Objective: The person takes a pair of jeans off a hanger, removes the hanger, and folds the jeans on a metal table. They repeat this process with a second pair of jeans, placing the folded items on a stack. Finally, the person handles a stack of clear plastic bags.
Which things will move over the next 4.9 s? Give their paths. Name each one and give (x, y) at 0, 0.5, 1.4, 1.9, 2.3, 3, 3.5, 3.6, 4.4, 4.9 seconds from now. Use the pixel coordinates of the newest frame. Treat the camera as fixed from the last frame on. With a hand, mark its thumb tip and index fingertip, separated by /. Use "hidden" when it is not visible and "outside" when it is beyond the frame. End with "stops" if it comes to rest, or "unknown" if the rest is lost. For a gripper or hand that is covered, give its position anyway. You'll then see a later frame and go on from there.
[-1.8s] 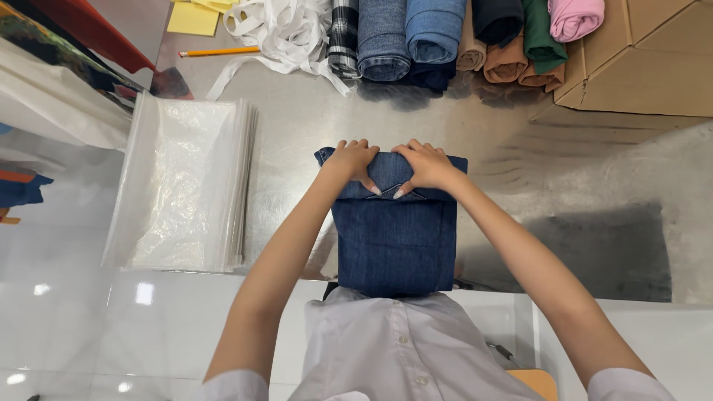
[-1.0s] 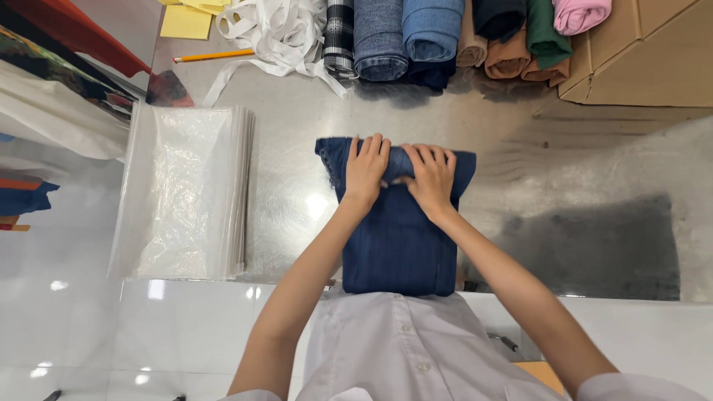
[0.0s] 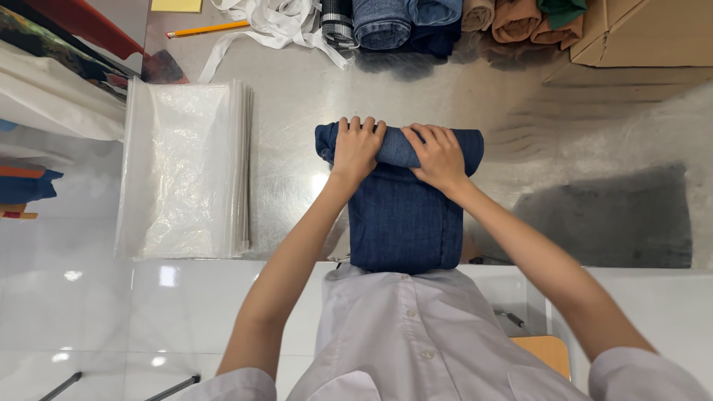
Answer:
dark blue jeans: (401, 187) (404, 181) (407, 177) (409, 157) (408, 165) (409, 187) (404, 190) (405, 196) (411, 223) (404, 228)
left hand: (365, 152)/(380, 125) (373, 135)/(380, 117) (383, 167)/(385, 114) (383, 125)/(389, 75) (381, 127)/(391, 104) (386, 189)/(392, 163) (386, 213)/(378, 194) (381, 211)/(358, 194) (412, 243)/(400, 239) (414, 271)/(392, 250)
right hand: (410, 159)/(403, 130) (407, 168)/(396, 124) (401, 161)/(407, 113) (427, 126)/(427, 80) (424, 126)/(425, 102) (413, 166)/(421, 133) (418, 175)/(419, 147) (422, 184)/(421, 165) (433, 225)/(422, 173) (424, 229)/(406, 185)

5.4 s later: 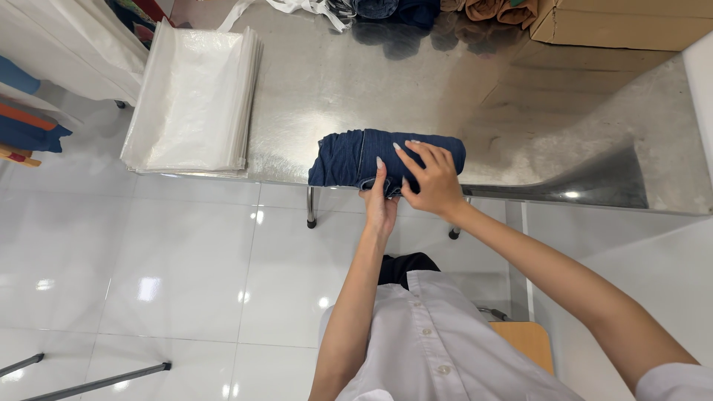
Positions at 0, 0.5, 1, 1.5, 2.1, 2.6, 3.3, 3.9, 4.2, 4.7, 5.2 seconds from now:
dark blue jeans: (388, 160) (387, 175) (413, 161) (406, 150) (383, 136) (385, 126) (384, 120) (389, 119) (382, 97) (376, 46) outside
left hand: (383, 153)/(369, 172) (392, 151)/(372, 195) (412, 141)/(391, 153) (392, 136)/(386, 151) (370, 78)/(368, 82) (390, 78)/(389, 84) (376, 78)/(377, 70) (376, 75)/(373, 73) (377, 62)/(336, 85) (374, 20)/(360, 46) outside
right hand: (406, 178)/(395, 150) (390, 154)/(397, 154) (419, 143)/(425, 140) (389, 138)/(412, 127) (381, 119)/(375, 109) (402, 101)/(399, 95) (380, 108)/(384, 86) (371, 138)/(374, 116) (379, 105)/(394, 80) (385, 29)/(402, 31) outside

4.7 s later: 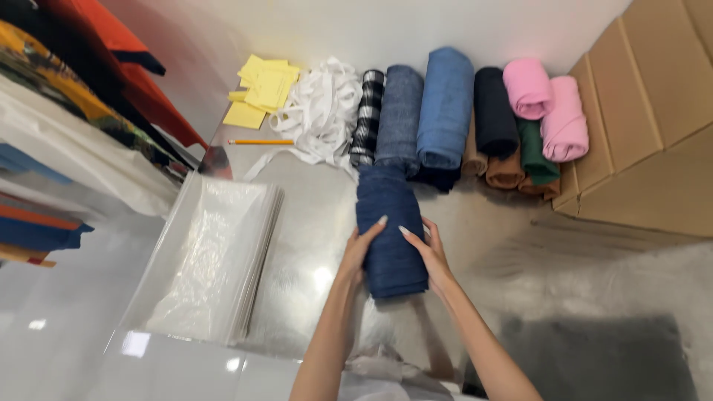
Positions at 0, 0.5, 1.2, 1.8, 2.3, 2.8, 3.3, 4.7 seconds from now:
dark blue jeans: (390, 232) (393, 121) (402, 106) (400, 105) (393, 113) stops
left hand: (388, 217)/(374, 220) (396, 102)/(384, 110) (428, 96)/(408, 71) (422, 97)/(415, 76) (395, 197)/(397, 190) (370, 239)/(379, 235) (280, 347)/(299, 342) (398, 349)/(384, 318)
right hand: (399, 229)/(417, 215) (437, 127)/(440, 113) (426, 133)/(434, 104) (425, 128)/(435, 109) (466, 212)/(467, 202) (521, 272)/(519, 259) outside/(484, 397) (479, 365)/(476, 344)

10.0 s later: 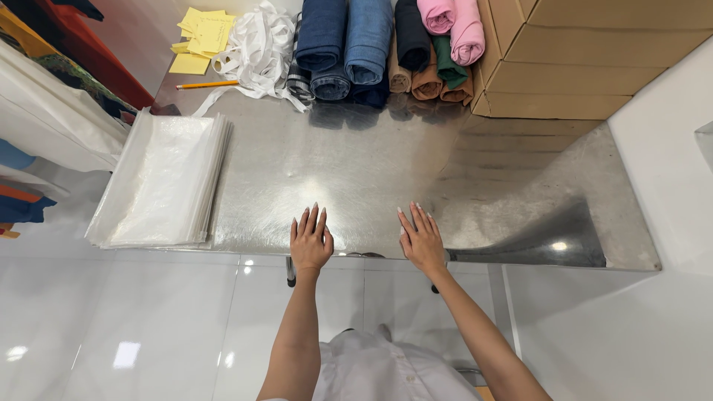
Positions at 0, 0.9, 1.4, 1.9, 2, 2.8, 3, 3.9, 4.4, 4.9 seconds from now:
left hand: (326, 228)/(327, 208) (331, 224)/(326, 205) (331, 223)/(326, 204) (332, 223)/(326, 205) (332, 223)/(326, 205) (332, 224)/(326, 205) (331, 224)/(325, 205) (331, 223)/(329, 206) (317, 214)/(317, 209) (184, 194)/(200, 189)

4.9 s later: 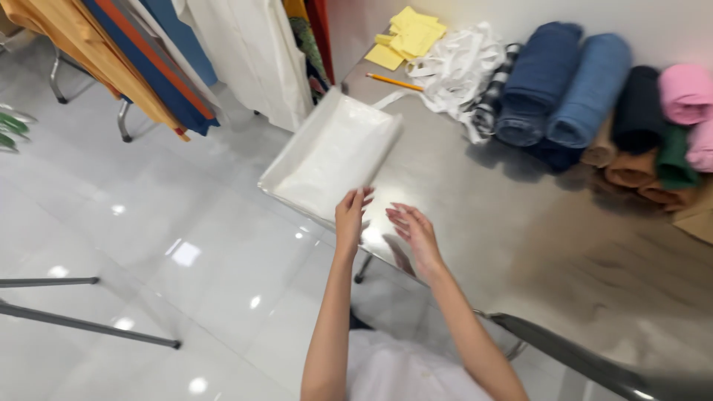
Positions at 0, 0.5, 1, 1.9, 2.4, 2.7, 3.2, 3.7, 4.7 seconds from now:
clear plastic bag: (332, 156) (332, 156) (332, 156) (329, 156) (337, 146) (377, 160) (506, 218) (501, 250) (502, 248)
left hand: (361, 188)/(370, 187) (321, 120)/(322, 122) (324, 133)/(319, 135) (324, 155)/(313, 156) (318, 153)/(323, 151) (366, 159)/(369, 159) (510, 232)/(520, 223) (525, 302)/(519, 276) (526, 294)/(519, 296)
right hand: (401, 210)/(393, 203) (337, 159)/(335, 145) (338, 171)/(345, 157) (338, 173)/(345, 159) (348, 168)/(369, 147) (391, 183)/(401, 180) (505, 248)/(500, 244) (548, 282)/(545, 269) (543, 286)/(544, 279)

